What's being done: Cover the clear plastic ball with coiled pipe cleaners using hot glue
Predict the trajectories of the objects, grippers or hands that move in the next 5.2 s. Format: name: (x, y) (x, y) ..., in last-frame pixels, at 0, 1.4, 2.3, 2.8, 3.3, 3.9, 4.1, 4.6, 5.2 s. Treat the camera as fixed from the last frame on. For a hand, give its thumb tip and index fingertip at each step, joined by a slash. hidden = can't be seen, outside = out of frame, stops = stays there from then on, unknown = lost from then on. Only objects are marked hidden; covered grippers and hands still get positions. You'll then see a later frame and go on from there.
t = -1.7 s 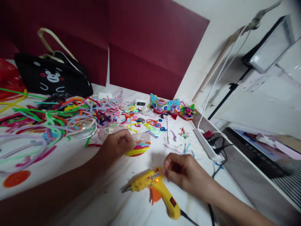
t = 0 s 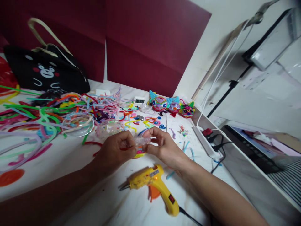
left hand: (135, 148)/(130, 150) (140, 142)/(131, 146) (138, 148)/(131, 149) (139, 143)/(129, 145) (140, 143)/(133, 144) (141, 142)/(132, 143) (141, 143)/(133, 143) (140, 145)/(136, 144) (136, 148)/(129, 149)
right hand: (142, 150)/(144, 139) (146, 155)/(144, 133) (145, 157)/(140, 134) (143, 163)/(138, 133) (144, 162)/(137, 132) (145, 161)/(137, 131) (145, 161)/(136, 132) (143, 164)/(135, 134) (135, 121)/(129, 124)

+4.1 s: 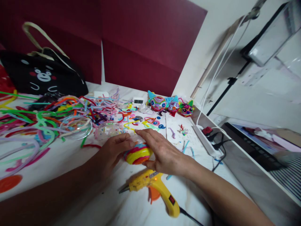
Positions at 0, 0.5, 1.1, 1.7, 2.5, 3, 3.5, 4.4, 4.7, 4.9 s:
clear plastic ball with coiled pipe cleaners: (138, 151) (137, 153) (140, 154) (138, 156) (136, 143) (136, 146) stops
short red pipe cleaner: hidden hidden hidden (124, 109) (152, 119) (145, 126) (150, 131) (149, 141) (147, 139) (147, 139)
left hand: (139, 144)/(131, 145) (138, 147)/(134, 146) (134, 150)/(127, 151) (131, 153)/(126, 152) (133, 138)/(140, 135) (134, 138)/(132, 140) unknown
right hand: (144, 162)/(134, 134) (142, 165)/(133, 135) (133, 122)/(128, 125) (130, 117)/(126, 118) (159, 129)/(159, 119) (151, 130)/(154, 132) (155, 130)/(159, 135) (154, 138)/(149, 142) (152, 137)/(147, 135) (150, 138)/(145, 137)

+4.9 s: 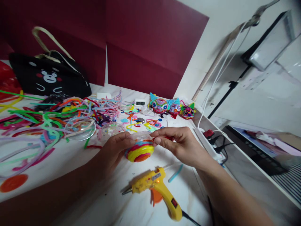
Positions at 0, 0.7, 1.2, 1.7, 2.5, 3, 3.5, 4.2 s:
clear plastic ball with coiled pipe cleaners: (140, 148) (140, 149) (140, 149) (139, 146) (133, 139) (133, 137) (132, 137) (133, 139)
short red pipe cleaner: (151, 141) (153, 143) (158, 141) (164, 149) (150, 147) (151, 154) (152, 162) (152, 162)
left hand: (139, 143)/(132, 144) (141, 144)/(132, 146) (140, 144)/(131, 147) (139, 142)/(131, 145) (133, 133)/(124, 138) (131, 132)/(122, 136) (130, 131)/(124, 136) (132, 134)/(125, 138)
right hand: (154, 141)/(149, 139) (152, 145)/(151, 139) (154, 141)/(152, 139) (159, 136)/(153, 139) (158, 149)/(146, 152) (162, 132)/(153, 129) (163, 133)/(159, 131) (166, 193)/(176, 192)

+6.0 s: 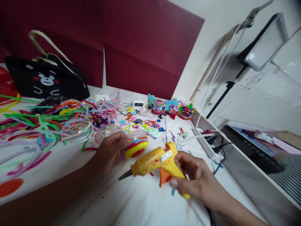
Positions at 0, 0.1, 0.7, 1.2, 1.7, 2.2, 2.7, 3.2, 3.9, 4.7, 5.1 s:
yellow hot glue gun: (164, 162) (165, 156) (172, 152) (171, 155) (169, 157) stops
left hand: (134, 140)/(126, 145) (135, 141)/(127, 146) (135, 144)/(127, 150) (135, 145)/(128, 150) (135, 146)/(127, 152) (135, 145)/(128, 151) (135, 145)/(127, 152) (134, 145)/(126, 151) stops
right hand: (167, 182)/(173, 172) (168, 171)/(173, 165) (173, 167)/(173, 160) (174, 171)/(172, 162) (173, 171)/(172, 159) (174, 172)/(174, 158) (174, 173)/(173, 163) (174, 171)/(173, 160) (174, 170)/(174, 162) (173, 173)/(172, 160) (174, 170)/(174, 159)

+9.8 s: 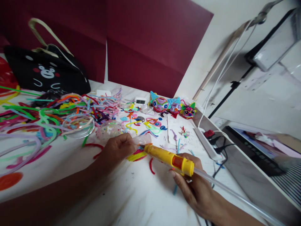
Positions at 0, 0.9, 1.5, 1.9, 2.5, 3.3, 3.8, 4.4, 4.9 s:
yellow hot glue gun: (170, 160) (175, 156) (173, 159) (171, 159) (172, 159) (173, 158) (175, 156) stops
right hand: (175, 174)/(173, 164) (177, 169)/(176, 157) (176, 171)/(175, 159) (176, 172)/(174, 161) (176, 171)/(175, 159) (176, 171)/(176, 157) (178, 169)/(176, 158) stops

